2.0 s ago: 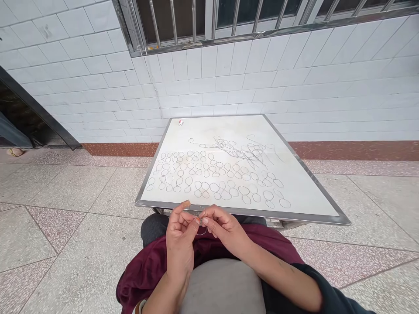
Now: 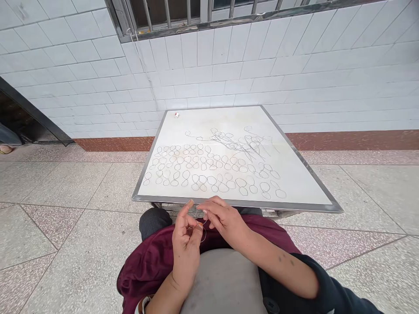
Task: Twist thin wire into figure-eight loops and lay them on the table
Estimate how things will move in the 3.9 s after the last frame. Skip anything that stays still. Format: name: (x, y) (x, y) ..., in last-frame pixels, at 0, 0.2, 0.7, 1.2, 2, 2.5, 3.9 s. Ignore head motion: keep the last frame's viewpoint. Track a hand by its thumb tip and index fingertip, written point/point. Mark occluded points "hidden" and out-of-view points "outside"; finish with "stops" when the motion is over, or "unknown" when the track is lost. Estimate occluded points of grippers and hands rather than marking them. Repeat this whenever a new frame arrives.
thin wire piece: (202, 231) (204, 233) (205, 232) (202, 228) (200, 226) (200, 228) (202, 221)
left hand: (199, 222)/(191, 204) (202, 223)/(194, 204) (203, 224)/(195, 203) (200, 221)/(189, 201) (197, 219)/(186, 201) (195, 219)/(184, 202) (194, 215)/(188, 198)
right hand: (208, 212)/(194, 211) (211, 213)/(196, 214) (203, 211)/(195, 214) (201, 209)/(196, 208) (201, 212)/(197, 212) (200, 213)/(195, 210) (203, 211)/(203, 213)

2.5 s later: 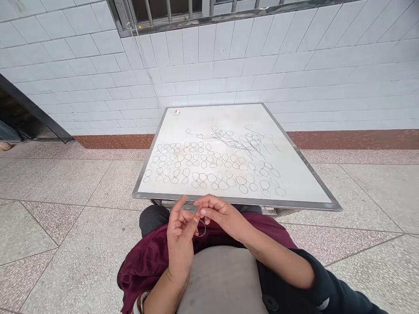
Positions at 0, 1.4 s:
right hand: (201, 210)/(195, 206) (203, 207)/(204, 209)

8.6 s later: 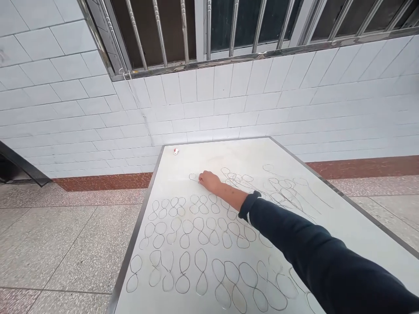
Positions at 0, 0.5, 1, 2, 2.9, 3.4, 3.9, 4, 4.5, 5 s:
thin wire piece: (198, 180) (192, 180) (180, 250) hidden hidden hidden hidden hidden hidden hidden
right hand: (199, 183)/(199, 179) (192, 181)/(193, 177) (179, 242)/(180, 243) outside unknown

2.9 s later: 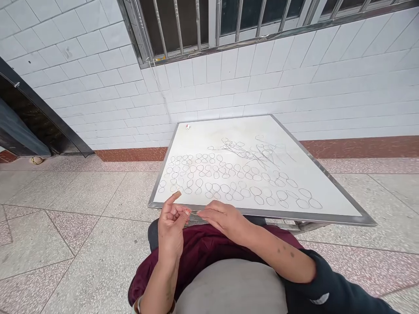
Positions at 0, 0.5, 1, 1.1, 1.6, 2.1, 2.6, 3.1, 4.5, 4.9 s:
thin wire piece: (195, 214) (195, 215) (197, 210) (197, 210) (206, 222) (205, 223) (205, 223) (206, 222) (202, 216) (203, 221)
left hand: (189, 209)/(179, 193) (183, 211)/(172, 197) (186, 210)/(176, 198) (187, 211)/(177, 198) (196, 220)/(187, 201) (200, 222)/(185, 197) (202, 223)/(191, 199) (200, 222)/(193, 202) (196, 219)/(190, 205) (198, 219)/(189, 203)
right hand: (206, 217)/(197, 216) (214, 216)/(205, 217) (214, 200)/(208, 202) (214, 198)/(207, 203) (218, 203)/(208, 197) (211, 217)/(202, 215) (213, 215)/(204, 223) (211, 214)/(203, 218) (207, 211)/(201, 210) (204, 213)/(196, 211)

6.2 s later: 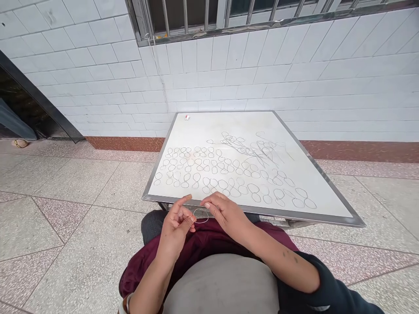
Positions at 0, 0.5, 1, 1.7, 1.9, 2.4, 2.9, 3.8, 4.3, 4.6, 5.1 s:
thin wire piece: (201, 215) (201, 217) (199, 213) (200, 206) (201, 208) (201, 210) (203, 209) (204, 208) (203, 207) (199, 206) (199, 208)
left hand: (196, 214)/(192, 197) (196, 213)/(199, 193) (192, 192)/(196, 181) (196, 201)/(192, 190) (196, 200)/(194, 190) (196, 201)/(198, 194) (199, 203)/(199, 195) (201, 204)/(203, 199) (200, 201)/(201, 200) (196, 200)/(196, 201) (195, 201)/(196, 203)
right hand: (206, 204)/(200, 207) (202, 209)/(200, 212) (203, 206)/(202, 208) (206, 200)/(206, 202) (205, 204)/(204, 205) (205, 204)/(205, 207) (204, 201)/(207, 201) (206, 201)/(200, 200) (204, 202)/(201, 197) (202, 205)/(202, 205) (204, 206)/(199, 208)

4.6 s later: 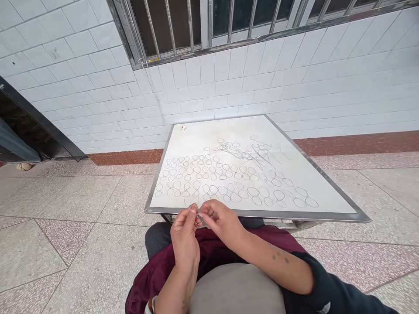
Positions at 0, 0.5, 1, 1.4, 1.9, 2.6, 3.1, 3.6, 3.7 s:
right hand: (202, 214)/(202, 214) (204, 214)/(199, 217) (201, 218)/(200, 209) (197, 219)/(197, 210) (197, 221)/(196, 209) (203, 211)/(200, 215) (203, 202)/(200, 201) (202, 203)/(202, 204) (202, 203)/(202, 204)

